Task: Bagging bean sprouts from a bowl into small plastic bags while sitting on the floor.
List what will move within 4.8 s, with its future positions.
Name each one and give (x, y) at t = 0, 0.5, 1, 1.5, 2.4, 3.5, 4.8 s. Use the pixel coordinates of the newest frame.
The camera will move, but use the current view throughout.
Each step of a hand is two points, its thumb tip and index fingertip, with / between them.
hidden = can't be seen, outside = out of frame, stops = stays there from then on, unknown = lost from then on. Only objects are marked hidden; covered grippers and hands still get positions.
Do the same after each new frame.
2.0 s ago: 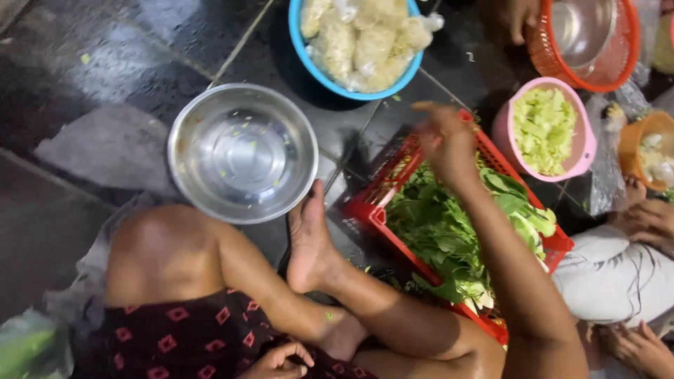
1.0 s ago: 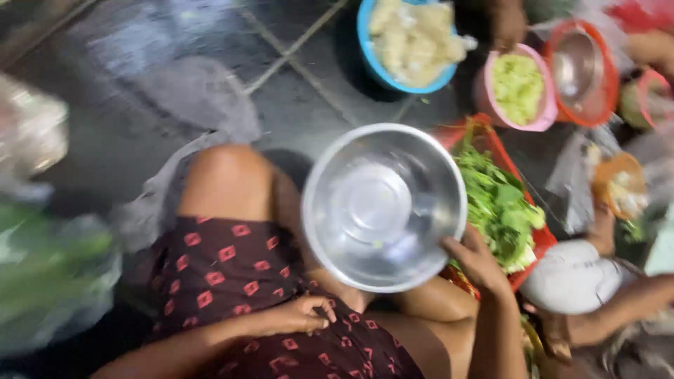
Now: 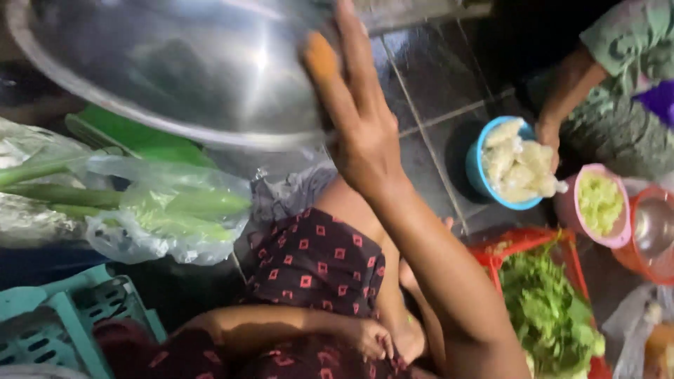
stainless steel bowl: (184, 58) (442, 139) (427, 303) (418, 306) stops
blue plastic basket of bagged sprouts: (510, 163) (510, 163) (510, 163) (531, 158) (441, 173) stops
small plastic bag of bean sprouts: hidden hidden hidden hidden (448, 191) (443, 317) (418, 325)
small plastic bag of bean sprouts: (543, 184) (543, 184) (543, 184) (551, 186) (476, 199) stops
left hand: (382, 359)/(389, 359) (381, 348)/(388, 349) (377, 351)/(381, 357) (363, 346)/(375, 357) (371, 348)/(390, 349) (375, 347)/(377, 350) (383, 356)/(390, 333)
right hand: (311, 88)/(305, 48) (497, 202)/(495, 189) (484, 318)/(495, 311) (463, 194)/(472, 180) (445, 190)/(448, 172) (459, 338)/(468, 327) (425, 358)/(424, 344)

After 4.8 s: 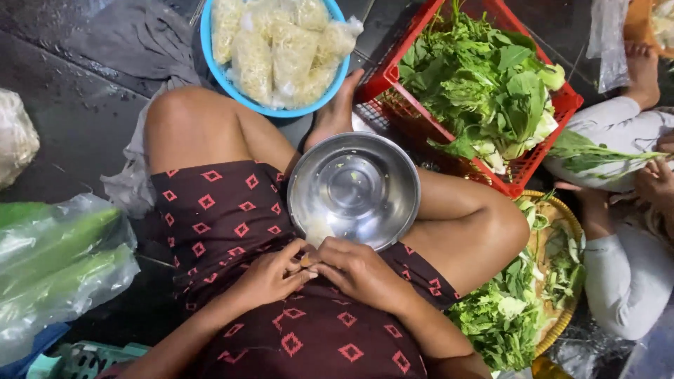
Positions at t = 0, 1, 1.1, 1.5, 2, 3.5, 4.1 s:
small plastic bag of bean sprouts: (317, 236) (319, 265) (319, 263) (356, 246) (389, 253) (385, 238) (369, 233)
left hand: (311, 278)/(309, 253) (301, 276)/(307, 272) (298, 280)/(305, 271) (305, 285)/(308, 278) (310, 299)/(313, 305) (310, 265)/(307, 210) (311, 265)/(304, 206)
right hand: (320, 271)/(310, 261) (328, 245)/(323, 231) (332, 237)/(316, 230) (375, 239)/(377, 203) (437, 233)/(415, 220) (418, 252)/(421, 249) (435, 237)/(386, 204)

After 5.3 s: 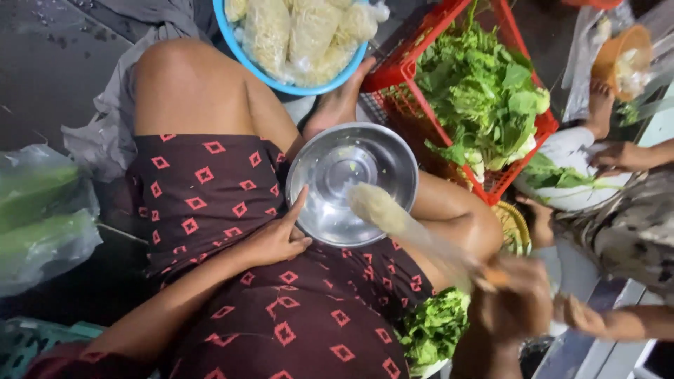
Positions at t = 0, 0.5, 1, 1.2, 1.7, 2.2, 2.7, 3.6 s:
small plastic bag of bean sprouts: (398, 221) (396, 233) (403, 231) (404, 230) (399, 228) (457, 200) (625, 65) (619, 43)
right hand: (481, 270)/(491, 277) (489, 293)/(504, 292) (494, 265)/(512, 269) (513, 289)/(530, 285) (480, 267)/(501, 267) (605, 187)/(615, 182) outside (373, 35)/outside

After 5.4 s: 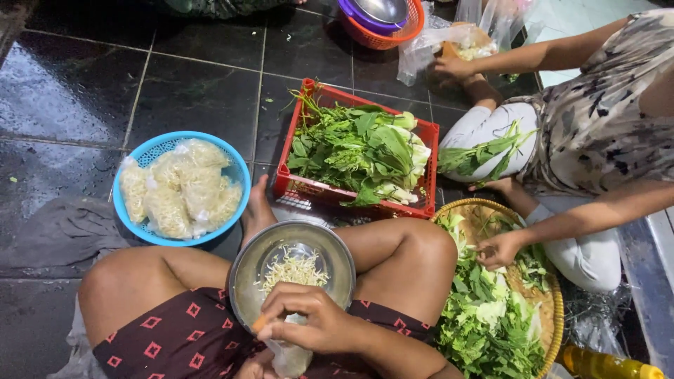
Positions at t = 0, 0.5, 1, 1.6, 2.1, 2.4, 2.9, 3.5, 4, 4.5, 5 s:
small plastic bag of bean sprouts: (290, 353) (284, 355) (292, 350) (317, 321) (326, 319) (327, 320) (321, 308) (333, 309) (264, 329) (266, 323) (270, 322)
right hand: (267, 334)/(261, 330) (292, 340)/(276, 322) (298, 330)/(281, 316) (340, 282)/(322, 277) (360, 275)/(353, 277) (362, 276)/(357, 277) (360, 274)/(357, 272) (375, 273)/(378, 273) (302, 290)/(299, 280) (276, 352)/(274, 349) (282, 327)/(276, 318)

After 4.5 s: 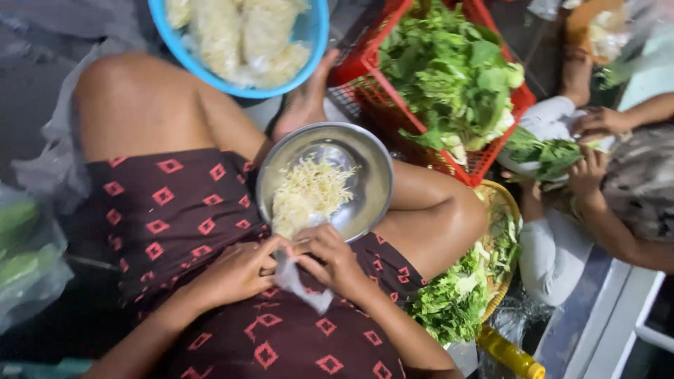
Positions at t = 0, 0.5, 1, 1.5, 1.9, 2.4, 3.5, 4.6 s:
small plastic bag of bean sprouts: (292, 223) (298, 226) (289, 218) (310, 224) (289, 238) (298, 237) (363, 230) (380, 237)
left hand: (273, 280)/(286, 253) (269, 251)/(290, 234) (287, 248)/(295, 235) (280, 250)/(297, 238) (293, 262)/(299, 271) (286, 270)/(297, 271) (285, 290)/(295, 305) (286, 267)/(296, 266)
right hand: (295, 258)/(293, 254) (312, 239)/(312, 228) (299, 254)/(308, 234) (377, 245)/(371, 241) (302, 218)/(283, 213) (304, 205)/(285, 214) (408, 202)/(392, 194) (440, 250)/(443, 243)

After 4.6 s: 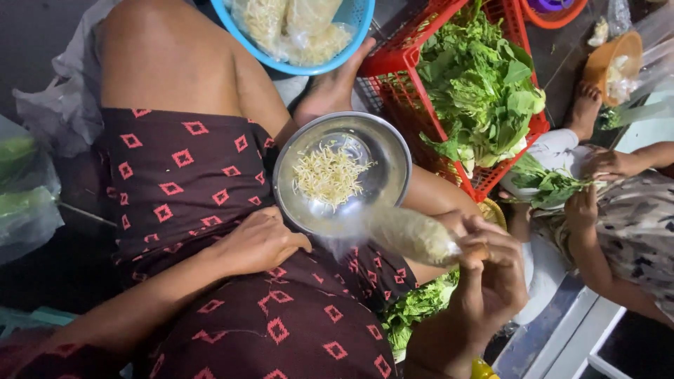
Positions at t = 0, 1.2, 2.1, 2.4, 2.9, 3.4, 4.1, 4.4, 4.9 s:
small plastic bag of bean sprouts: (405, 234) (409, 206) (424, 197) (448, 219) (524, 131) (484, 240) (448, 273) (436, 223) (538, 84)
left hand: (293, 248)/(302, 248) (287, 228)/(292, 229) (286, 233)/(293, 235) (282, 229)/(291, 230) (278, 227)/(288, 229) (279, 225)/(287, 227) (278, 225)/(285, 226) (284, 222)/(291, 224) (280, 219)/(291, 219)
right hand: (468, 256)/(468, 249) (520, 253)/(517, 249) (537, 255)/(536, 258) (609, 311)/(588, 299) (620, 185)/(637, 171) (544, 319)/(547, 310) outside/(533, 371) (521, 308)/(527, 300) (600, 169)/(611, 149)

